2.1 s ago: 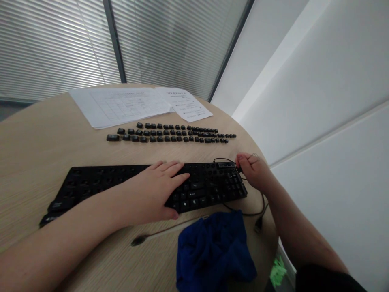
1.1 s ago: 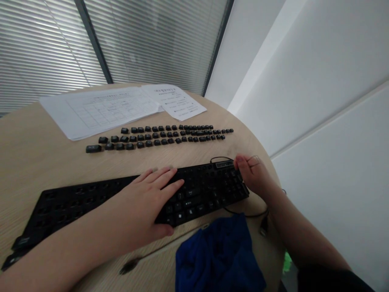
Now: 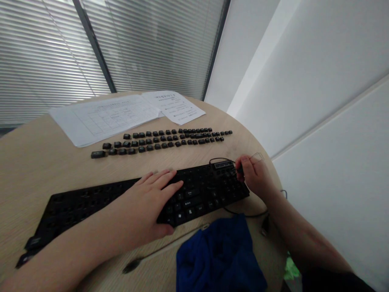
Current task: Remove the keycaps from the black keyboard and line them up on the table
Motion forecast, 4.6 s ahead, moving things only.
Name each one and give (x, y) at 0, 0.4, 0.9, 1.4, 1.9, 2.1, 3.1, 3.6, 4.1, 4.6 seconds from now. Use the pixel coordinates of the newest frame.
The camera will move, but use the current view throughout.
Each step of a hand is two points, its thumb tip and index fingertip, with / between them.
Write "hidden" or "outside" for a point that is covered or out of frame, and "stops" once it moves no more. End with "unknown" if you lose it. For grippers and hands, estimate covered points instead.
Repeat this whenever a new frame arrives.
keycap puller with black handle: (241, 170) (241, 171) (246, 171) (227, 202) (219, 205) (219, 204) (218, 209) (216, 205) (229, 194) (225, 209)
small black keycap: hidden hidden (229, 172) (199, 201) (194, 199) (193, 198) (189, 205) (191, 201) (191, 190) (205, 200)
left hand: (167, 226)/(183, 183) (166, 228)/(180, 185) (178, 220)/(182, 182) (204, 212)/(209, 198) (199, 206)/(197, 201) (198, 204)/(196, 201) (191, 209)/(195, 204) (191, 211)/(199, 206) (189, 200)/(196, 189) (202, 210)/(209, 197)
right hand: (239, 157)/(236, 170) (239, 157)/(239, 170) (250, 164)/(242, 174) (240, 209)/(229, 215) (231, 217)/(222, 221) (232, 218)/(222, 221) (235, 222)/(222, 225) (229, 217)/(219, 220) (250, 215)/(227, 204) (219, 200)/(209, 200)

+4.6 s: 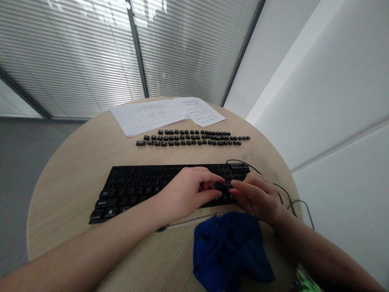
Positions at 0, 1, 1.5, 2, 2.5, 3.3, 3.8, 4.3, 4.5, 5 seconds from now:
keycap puller with black handle: (240, 195) hidden hidden (289, 141) (260, 166) (259, 165) (258, 166) (255, 167) stops
small black keycap: (223, 187) (248, 141) (247, 141) stops
left hand: (220, 194)/(226, 185) (198, 168)/(202, 163) (200, 169)/(205, 168) (199, 178)/(202, 176) (199, 187)/(202, 170) (198, 188)/(201, 171) (199, 187)/(201, 171) (200, 187)/(202, 171) stops
right hand: (235, 189)/(228, 184) (246, 145)/(246, 140) unknown

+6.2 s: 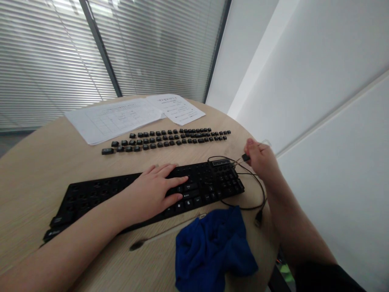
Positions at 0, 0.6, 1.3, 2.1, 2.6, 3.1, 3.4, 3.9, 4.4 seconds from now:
keycap puller with black handle: (246, 157) (218, 183) (218, 190) (213, 191) hidden hidden hidden (259, 151) (243, 154)
small black keycap: (233, 167) (193, 182) (188, 181) (198, 190) (234, 135) (229, 136) stops
left hand: (180, 194)/(186, 179) (189, 191)/(196, 173) (185, 186)/(188, 180) (195, 194)/(202, 168) (173, 179)/(179, 165) (171, 181)/(179, 168) (172, 182)/(180, 170) (173, 185)/(181, 176) (174, 188)/(180, 177)
right hand: (246, 138)/(249, 158) (228, 187)/(224, 196) (230, 203)/(223, 206) (197, 196)/(192, 188) (235, 139)/(233, 135) unknown

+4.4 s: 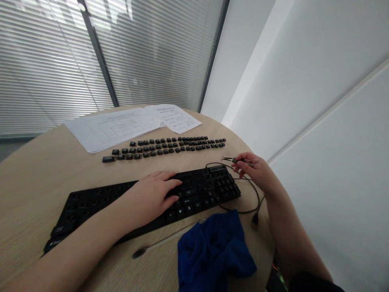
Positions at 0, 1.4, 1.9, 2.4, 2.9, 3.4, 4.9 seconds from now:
keycap puller with black handle: (239, 161) (239, 167) (240, 167) (237, 168) (235, 170) (237, 168) (234, 174)
right hand: (235, 162)/(237, 162) (238, 156)/(238, 167) (239, 155)/(238, 166) (236, 159)/(238, 169) (232, 162)/(237, 173) (235, 160)/(239, 171) (231, 167)/(237, 176)

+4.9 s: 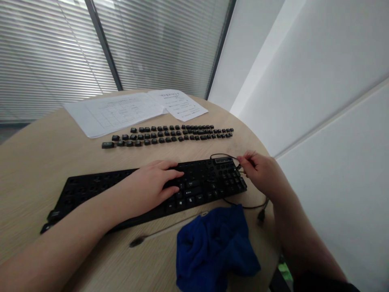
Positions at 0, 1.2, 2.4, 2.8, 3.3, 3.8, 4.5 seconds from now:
keycap puller with black handle: (240, 165) (247, 160) (216, 168) (219, 169) (217, 171) (230, 175) (222, 190)
long black keycap: (236, 174) (238, 172) (188, 174) (187, 182) (191, 183) (182, 165) (193, 177)
left hand: (176, 186)/(183, 176) (177, 186)/(183, 177) (194, 185)/(194, 169) (193, 184)/(193, 173) (192, 185)/(196, 172) (180, 172)/(183, 150) (191, 182)/(196, 160)
right hand: (238, 158)/(243, 168) (245, 152)/(247, 161) (225, 158)/(216, 167) (226, 158)/(217, 169) (224, 157)/(216, 169) (241, 163)/(228, 177) (200, 183)/(199, 184)

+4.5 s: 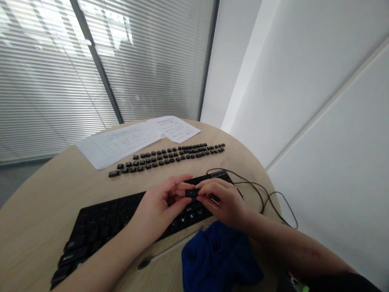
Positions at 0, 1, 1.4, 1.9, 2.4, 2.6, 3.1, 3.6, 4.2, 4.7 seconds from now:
keycap puller with black handle: (218, 201) hidden hidden hidden (251, 143) (242, 144) (231, 146) (241, 143) hidden hidden
long black keycap: (191, 193) (229, 152) stops
left hand: (190, 198)/(193, 178) (177, 201)/(180, 190) (177, 202)/(181, 190) (176, 202)/(181, 190) (181, 214)/(183, 189) (180, 225)/(183, 188) (184, 223)/(185, 186) (176, 199)/(177, 172) (129, 191)/(134, 177) (161, 219)/(163, 186)
right hand: (198, 198)/(198, 199) (232, 154)/(230, 154) (228, 150)/(228, 150) (237, 141)/(234, 141) (258, 125)/(243, 137) (249, 129)/(238, 141) (230, 144)/(227, 144) (249, 139)/(237, 141) (276, 199)/(267, 188) (262, 201)/(264, 202)

